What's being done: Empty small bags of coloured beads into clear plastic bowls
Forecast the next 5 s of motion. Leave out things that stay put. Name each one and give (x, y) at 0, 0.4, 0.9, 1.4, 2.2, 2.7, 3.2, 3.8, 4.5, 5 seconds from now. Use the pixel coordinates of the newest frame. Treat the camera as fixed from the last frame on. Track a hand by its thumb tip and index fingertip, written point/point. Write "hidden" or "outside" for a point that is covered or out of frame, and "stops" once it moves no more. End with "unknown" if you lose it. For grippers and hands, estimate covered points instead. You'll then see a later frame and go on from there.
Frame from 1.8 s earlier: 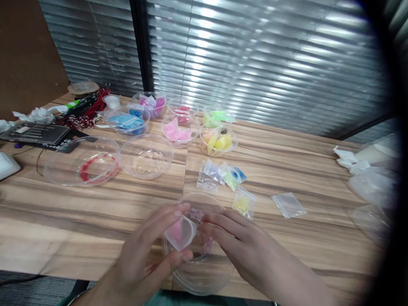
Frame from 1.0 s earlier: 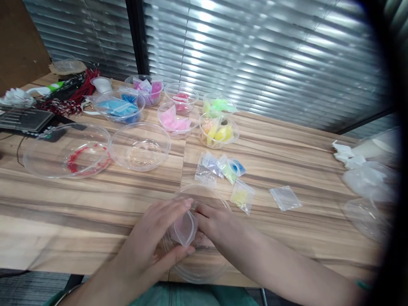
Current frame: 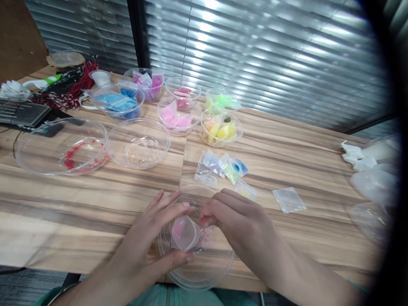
small clear zip bag of pink beads: (185, 233) (182, 232) (180, 234) (180, 236) (184, 243) (183, 247) (187, 234) (179, 220) stops
left hand: (180, 251)/(183, 206) (187, 246)/(191, 204) (187, 247)/(190, 205) (186, 252)/(190, 208) (185, 255)/(187, 205) (187, 242)/(181, 195) (185, 249)/(170, 196) (179, 232)/(172, 197) (182, 231)/(186, 203) (183, 226)/(187, 202)
right hand: (210, 217)/(201, 231) (197, 238)/(185, 235) (191, 240)/(186, 237) (192, 244)/(185, 242) (207, 242)/(178, 242) (189, 248)/(155, 253) (227, 228)/(211, 249) (197, 247)/(181, 249) unknown

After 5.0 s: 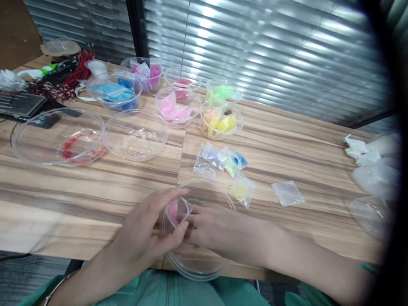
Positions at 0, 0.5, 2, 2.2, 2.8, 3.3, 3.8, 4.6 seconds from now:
small clear zip bag of pink beads: (178, 211) (178, 210) (184, 225) (183, 224) (184, 225) (181, 226) (183, 225) (183, 231)
left hand: (179, 216)/(183, 192) (182, 217)/(185, 191) (197, 237)/(198, 199) (198, 236)/(197, 197) (201, 242)/(200, 194) (191, 240)/(186, 190) (191, 239)/(186, 190) (191, 241)/(190, 192)
right hand: (192, 232)/(185, 242) (185, 242)/(183, 246) (204, 229)/(188, 226) (201, 227)/(187, 227) (196, 229)/(191, 238) (192, 234)/(184, 236) (196, 230)/(184, 233) (194, 237)/(169, 230)

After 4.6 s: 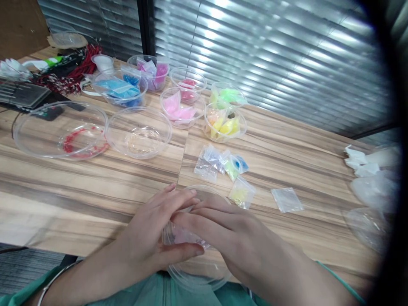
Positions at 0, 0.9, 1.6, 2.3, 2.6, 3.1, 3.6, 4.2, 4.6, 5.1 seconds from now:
small clear zip bag of pink beads: (183, 232) (183, 233) (186, 226) (181, 211) (179, 208) (182, 213) (187, 220) (184, 217) (182, 215) (180, 211)
left hand: (189, 243)/(191, 193) (189, 245)/(185, 189) (192, 244)/(188, 189) (181, 222)/(190, 192) (178, 213)/(191, 190) (180, 217)/(194, 194) (184, 223)/(203, 201) (182, 221)/(198, 194) (183, 220)/(196, 193) (182, 218)/(188, 189)
right hand: (194, 239)/(169, 230) (200, 233)/(170, 231) (206, 228)/(190, 218) (218, 222)/(227, 235) (206, 228)/(194, 231) unknown

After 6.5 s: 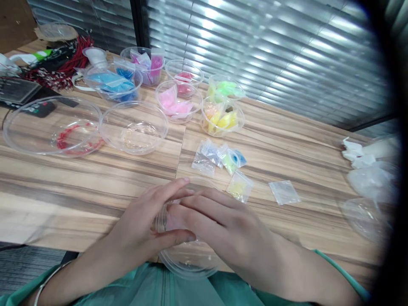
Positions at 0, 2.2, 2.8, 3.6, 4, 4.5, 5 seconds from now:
small clear zip bag of pink beads: (173, 218) (181, 209) (179, 211) (180, 206) stops
large clear plastic bowl: (193, 228) (193, 228) (193, 228) (193, 228) (198, 224) stops
left hand: (187, 225)/(186, 181) (182, 215)/(187, 180) (186, 226)/(188, 183) (182, 222)/(188, 180) (181, 220)/(187, 187) (183, 217)/(192, 186) (182, 215)/(191, 185)

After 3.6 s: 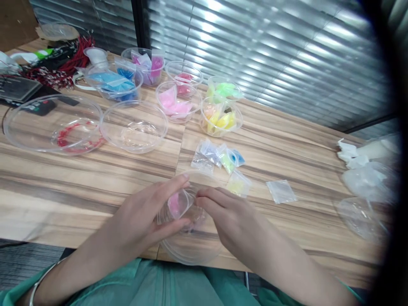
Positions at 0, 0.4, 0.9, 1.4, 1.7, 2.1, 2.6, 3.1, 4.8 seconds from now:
left hand: (181, 219)/(186, 177) (179, 217)/(186, 183) (181, 214)/(191, 182) (181, 212)/(189, 180) (178, 210)/(183, 174) (185, 216)/(187, 172) (184, 214)/(187, 169) (189, 214)/(191, 167) (176, 222)/(191, 205)
right hand: (218, 214)/(193, 207) (208, 229)/(192, 215) (189, 224)/(170, 236) (193, 219)/(192, 237) (205, 200)/(190, 201) (196, 203)/(181, 211) (186, 212)/(174, 211) (183, 210)/(174, 213) (197, 222)/(179, 222)

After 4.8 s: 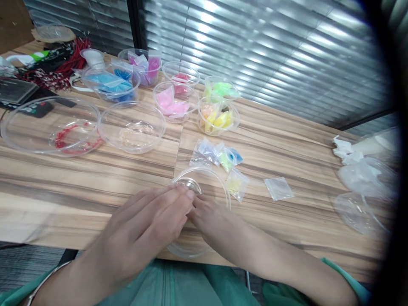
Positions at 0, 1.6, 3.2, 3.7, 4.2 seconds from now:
small clear zip bag of pink beads: hidden (171, 204) (169, 213) (167, 210) (170, 209)
left hand: (175, 220)/(190, 203) (180, 213)/(180, 169) (166, 215)/(180, 197) (173, 216)/(174, 178) (181, 216)/(183, 174)
right hand: (197, 220)/(179, 220) (190, 209)/(179, 222) (188, 214)/(170, 213) (188, 206)/(171, 215) (178, 207)/(176, 218)

